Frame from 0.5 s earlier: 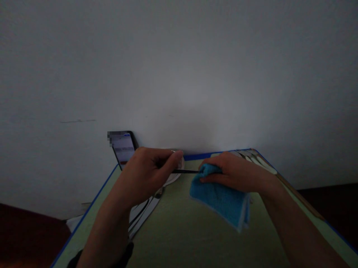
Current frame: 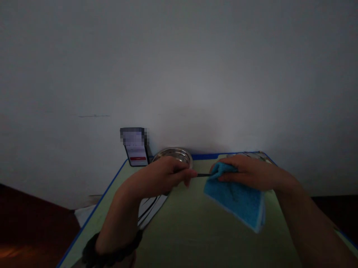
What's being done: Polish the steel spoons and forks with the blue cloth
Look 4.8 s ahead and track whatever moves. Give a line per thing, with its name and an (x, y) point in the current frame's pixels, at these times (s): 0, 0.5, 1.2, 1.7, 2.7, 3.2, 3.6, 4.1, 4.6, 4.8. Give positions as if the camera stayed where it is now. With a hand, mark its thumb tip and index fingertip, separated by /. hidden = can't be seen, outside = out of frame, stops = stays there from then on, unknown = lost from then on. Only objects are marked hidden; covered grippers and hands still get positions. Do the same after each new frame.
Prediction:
blue cloth: (235, 195) (226, 157) (234, 205) (237, 201) (226, 142) (223, 145) (217, 152) (225, 176) (213, 151) (210, 159)
round-bowled steel spoon: (204, 175) (204, 151) (199, 179) (200, 176) (223, 177) (215, 172) (197, 160) (197, 161) (222, 150) (210, 152)
left hand: (196, 173)/(187, 188) (199, 156)/(192, 170) (192, 182)/(184, 192) (187, 179)/(183, 188) (225, 199)/(216, 210) (210, 193)/(201, 205) (186, 175)/(178, 190) (178, 166)/(177, 174) (207, 175)/(209, 184) (192, 176)/(193, 187)
right hand: (219, 177)/(216, 178) (225, 138)/(227, 151) (212, 188)/(217, 185) (219, 179)/(213, 179) (241, 130)/(231, 130) (235, 133)/(228, 134) (222, 138)/(217, 139) (216, 159)/(214, 160) (226, 137)/(219, 145) (215, 142)/(215, 154)

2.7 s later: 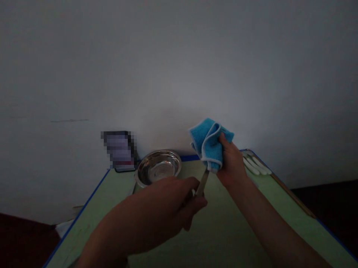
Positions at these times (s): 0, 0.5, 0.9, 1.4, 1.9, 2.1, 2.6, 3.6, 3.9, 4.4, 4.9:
blue cloth: (210, 143) (207, 147) (201, 154) (209, 177) (197, 153) (194, 161) (221, 187) (211, 190) (223, 183) (212, 192) (203, 177)
round-bowled steel spoon: (205, 179) (199, 174) (179, 164) (180, 164) (206, 152) (194, 154) (186, 161) (186, 162) (186, 156) (204, 167) (208, 176)
left hand: (204, 201)/(197, 213) (192, 197)/(184, 209) (165, 181)/(158, 196) (159, 171)/(160, 179) (191, 178)/(193, 186) (176, 180)/(177, 191) (168, 152)/(169, 156) (176, 153)/(177, 159) (160, 143)/(165, 144) (189, 151)/(193, 154) (187, 165)/(182, 173)
right hand: (222, 131)/(214, 131) (216, 134)/(211, 135) (205, 140)/(201, 140) (199, 161)/(198, 162) (208, 139)/(203, 147) (197, 144)/(199, 156) (202, 170)/(211, 177) (195, 172)/(200, 178) (207, 164)/(214, 172) (195, 169)/(199, 177) (195, 161)/(201, 170)

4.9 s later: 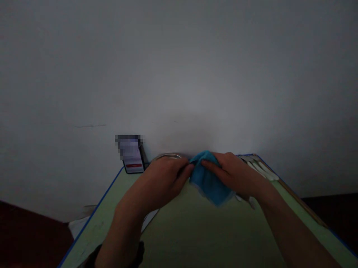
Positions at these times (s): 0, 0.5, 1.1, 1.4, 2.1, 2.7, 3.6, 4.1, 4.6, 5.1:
blue cloth: (210, 179) (214, 189) (210, 153) (211, 165) (212, 156) (208, 163) (220, 195) (204, 161) (220, 191) (220, 192)
round-bowled steel spoon: (215, 179) (215, 190) (212, 156) (193, 170) (194, 161) (193, 160) (192, 173) (188, 158) (195, 170) (192, 172)
left hand: (195, 167)/(190, 175) (200, 165)/(192, 176) (202, 179)/(200, 188) (185, 175)/(180, 188) (191, 164)/(184, 179) (190, 165)/(184, 176) (185, 174)/(177, 181) (187, 159)/(179, 171) (187, 170)/(180, 180) (186, 169)/(177, 184)
right hand: (203, 164)/(209, 172) (202, 172)/(206, 177) (222, 141)/(215, 140) (210, 154)/(209, 153) (214, 142)/(212, 149) (209, 150)/(208, 147) (206, 180)/(205, 178) (212, 144)/(211, 154) (207, 175)/(206, 173) (205, 176)/(204, 173)

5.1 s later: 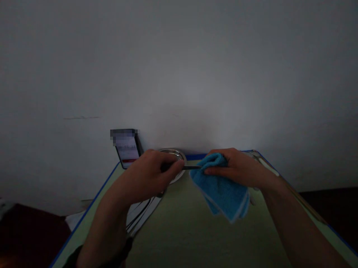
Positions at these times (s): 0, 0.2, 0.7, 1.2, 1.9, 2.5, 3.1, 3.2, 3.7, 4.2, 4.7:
blue cloth: (221, 188) (229, 206) (224, 193) (231, 174) (232, 171) (220, 152) (211, 146) (207, 159) (222, 188) (217, 191) (222, 193)
round-bowled steel spoon: (192, 167) (196, 179) (195, 175) (197, 160) (201, 159) (193, 144) (193, 147) (183, 149) (194, 167) (198, 169) (204, 170)
left hand: (186, 165)/(175, 180) (189, 173)/(176, 188) (188, 176)/(188, 183) (179, 167)/(175, 180) (190, 159)/(186, 171) (178, 143)/(180, 145) (183, 147)/(178, 162) (174, 143)/(170, 160) (189, 150)/(177, 169) (197, 165)/(192, 175) (202, 172)/(198, 180)
right hand: (205, 172)/(204, 168) (207, 190)/(208, 188) (208, 182)/(208, 181) (220, 159)/(219, 160) (220, 161)/(217, 159) (217, 138)/(216, 141) (218, 134)/(214, 136) (210, 144)/(207, 146) (208, 178)/(212, 180) (202, 179)/(211, 183) (208, 180)/(216, 183)

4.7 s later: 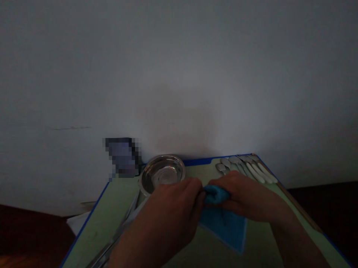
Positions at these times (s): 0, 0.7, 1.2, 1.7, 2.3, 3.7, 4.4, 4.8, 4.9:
blue cloth: (223, 220) (221, 201) (219, 196) (220, 177) (219, 194) (208, 169) (211, 189) (219, 210) (217, 208)
round-bowled steel spoon: (204, 193) (188, 183) (194, 198) (188, 183) (194, 184) (189, 173) (186, 179) (190, 193) (190, 193)
left hand: (201, 198)/(198, 205) (165, 184)/(163, 187) (183, 198)/(179, 209) (174, 189)/(169, 202) (184, 187)/(178, 195) (188, 176)/(184, 186) (179, 183)/(174, 192) (180, 193)/(173, 206) (181, 193)/(173, 204)
right hand: (207, 205)/(216, 206) (211, 194)/(209, 190) (215, 185)/(213, 183) (223, 166)/(227, 180) (208, 181)/(210, 180) (214, 153)/(214, 162) (204, 171)/(214, 181) (210, 194)/(207, 192) (207, 194)/(202, 191)

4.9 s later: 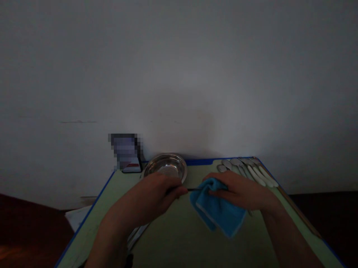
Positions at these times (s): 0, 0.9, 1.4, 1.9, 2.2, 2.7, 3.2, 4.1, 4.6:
blue cloth: (218, 208) (205, 190) (225, 205) (193, 231) (191, 226) stops
round-bowled steel spoon: (194, 190) (185, 176) (191, 183) (183, 168) (197, 169) (203, 186) (219, 200) (255, 173) (247, 177)
left hand: (185, 189)/(177, 201) (178, 177)/(172, 186) (180, 183)/(172, 194) (172, 173)/(170, 181) (186, 179)/(183, 190) (202, 176)/(190, 189) (207, 177)/(198, 189) unknown
right hand: (210, 192)/(205, 189) (205, 166)/(202, 167) (218, 184)/(214, 182) (193, 202)/(198, 208) (208, 172)/(202, 174) (205, 188)/(204, 190) (221, 211)/(223, 215) (253, 167)/(252, 173) (247, 170)/(248, 176)

